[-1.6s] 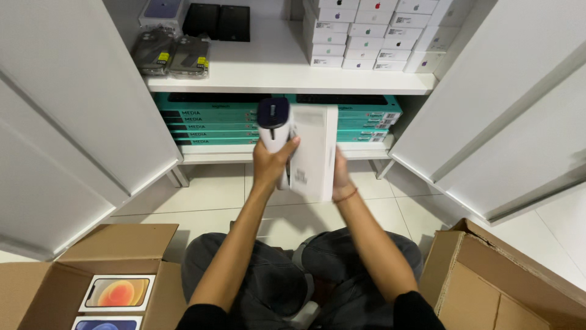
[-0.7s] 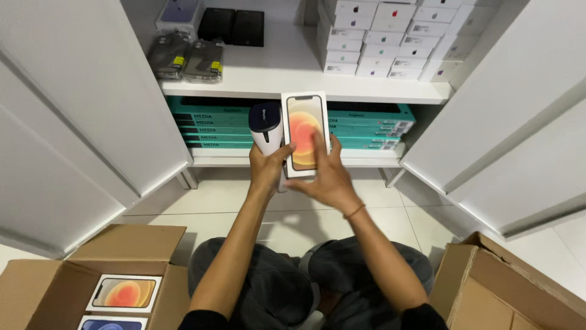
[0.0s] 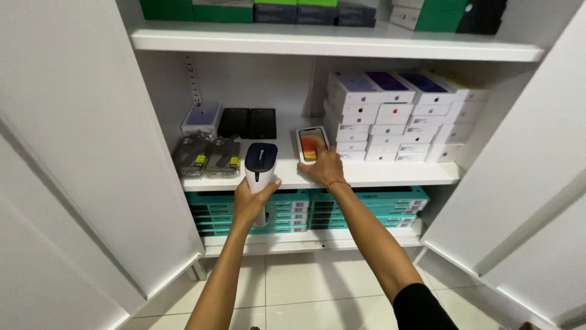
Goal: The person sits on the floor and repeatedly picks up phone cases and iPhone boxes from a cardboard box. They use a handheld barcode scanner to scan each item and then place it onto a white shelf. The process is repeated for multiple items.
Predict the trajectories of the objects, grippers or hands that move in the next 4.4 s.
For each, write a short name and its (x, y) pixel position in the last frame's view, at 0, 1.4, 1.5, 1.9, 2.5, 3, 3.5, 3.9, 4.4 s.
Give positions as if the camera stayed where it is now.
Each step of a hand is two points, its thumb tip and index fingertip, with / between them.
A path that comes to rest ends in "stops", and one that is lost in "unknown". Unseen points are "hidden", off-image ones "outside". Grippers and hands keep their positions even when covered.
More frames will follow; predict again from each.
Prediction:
white and black handheld barcode scanner: (260, 171) outside outside outside outside outside outside outside outside
left hand: (281, 183)/(270, 182) outside outside outside outside outside outside outside outside
right hand: (294, 168)/(315, 148) (198, 259)/(202, 256) (147, 309)/(157, 307) outside outside outside outside outside outside

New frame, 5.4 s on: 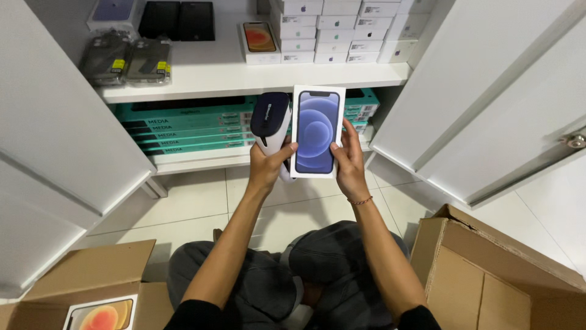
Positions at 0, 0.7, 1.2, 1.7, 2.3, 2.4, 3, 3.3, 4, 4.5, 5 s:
white and black handheld barcode scanner: (271, 126) (259, 140) (268, 130) (260, 139) (262, 140) (276, 134) (278, 124) (281, 133) (273, 125) (269, 128) (229, 127)
white iPhone box with blue screen picture: (317, 131) (295, 137) (303, 139) (318, 137) (318, 118) (322, 100) (315, 80) (313, 80) (310, 96) (298, 113) (269, 129)
left hand: (297, 146)/(285, 136) (276, 127)/(272, 132) (299, 148)/(286, 144) (289, 156)/(275, 148) (293, 160)/(276, 156) (294, 159)/(280, 156) (286, 145)/(279, 146) (286, 154)/(283, 157) (289, 146)/(272, 135) (285, 143)/(271, 143) (258, 136)/(246, 132)
right hand: (335, 142)/(347, 117) (297, 167)/(302, 123) (309, 165)/(310, 124) (316, 141)/(318, 124) (327, 118)/(328, 104) (330, 99)/(332, 84) (326, 74)/(323, 69) (325, 74)/(322, 68) (321, 88)/(319, 77) (312, 118)/(288, 115) (279, 144)/(296, 117)

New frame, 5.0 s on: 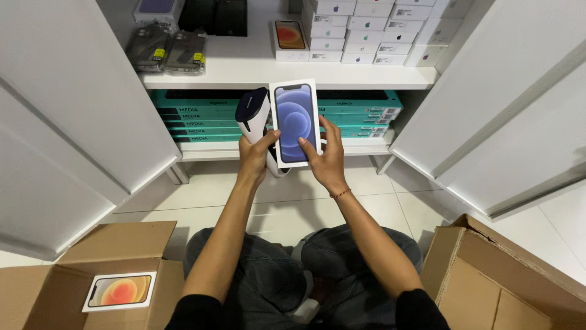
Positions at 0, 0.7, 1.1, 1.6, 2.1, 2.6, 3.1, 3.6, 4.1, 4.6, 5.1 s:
white and black handheld barcode scanner: (255, 120) (235, 91) (232, 96) (230, 108) (224, 115) (63, 270) outside outside outside outside (49, 317)
white iPhone box with blue screen picture: (296, 123) (283, 66) (284, 26) (285, 26) (284, 23) (282, 32) stops
white iPhone box with orange screen picture: (120, 291) (120, 291) (120, 291) (120, 291) (120, 291) (120, 291) (120, 291) (110, 291) (109, 294) (94, 297) (86, 278)
left hand: (282, 130)/(271, 126) (258, 105)/(247, 105) (254, 111)/(243, 114) (249, 122)/(241, 123) (244, 129)/(236, 131) (96, 269)/(86, 286) outside outside outside outside (86, 299)/(69, 303)
right hand: (301, 140)/(321, 115) (271, 107)/(292, 72) (265, 52)/(291, 32) (272, 46)/(288, 35) (271, 53)/(281, 38) (105, 185)/(105, 181) (78, 276)/(78, 275) (118, 315)/(115, 286) (126, 313)/(107, 277) (102, 323)/(98, 272) (107, 292)/(97, 254)

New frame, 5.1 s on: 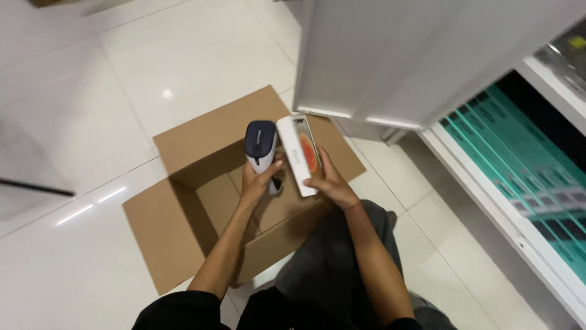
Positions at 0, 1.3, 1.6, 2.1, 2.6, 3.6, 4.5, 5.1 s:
white and black handheld barcode scanner: (261, 148) (532, 241) (505, 215) (514, 246) (541, 250) outside outside outside
white iPhone box with orange screen picture: (301, 155) (514, 269) (526, 290) (532, 285) (561, 279) outside outside outside
left hand: (284, 163)/(273, 152) (538, 283)/(531, 259) (524, 243)/(517, 227) (524, 286)/(515, 265) (566, 291)/(540, 266) outside outside outside
right hand: (302, 180)/(316, 144) (523, 325)/(553, 302) outside outside outside outside outside outside

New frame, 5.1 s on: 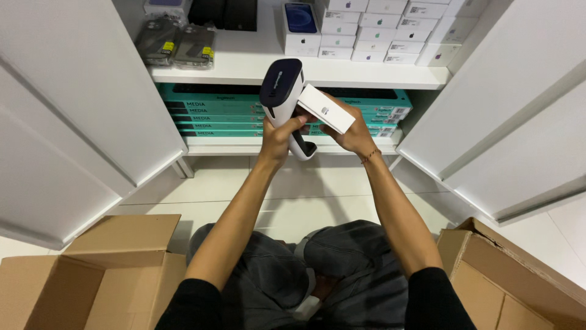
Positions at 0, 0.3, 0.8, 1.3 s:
white and black handheld barcode scanner: (283, 96) (284, 95) (285, 93) (268, 72)
white iPhone box with orange screen picture: (326, 109) (332, 94) (322, 109) (334, 80)
left hand: (308, 117)/(303, 107) (309, 113)/(295, 108) (295, 124)/(286, 106) (287, 103)/(274, 93)
right hand: (320, 127)/(318, 94) (328, 111)/(336, 82) (340, 106)/(348, 78) (352, 86)/(357, 82)

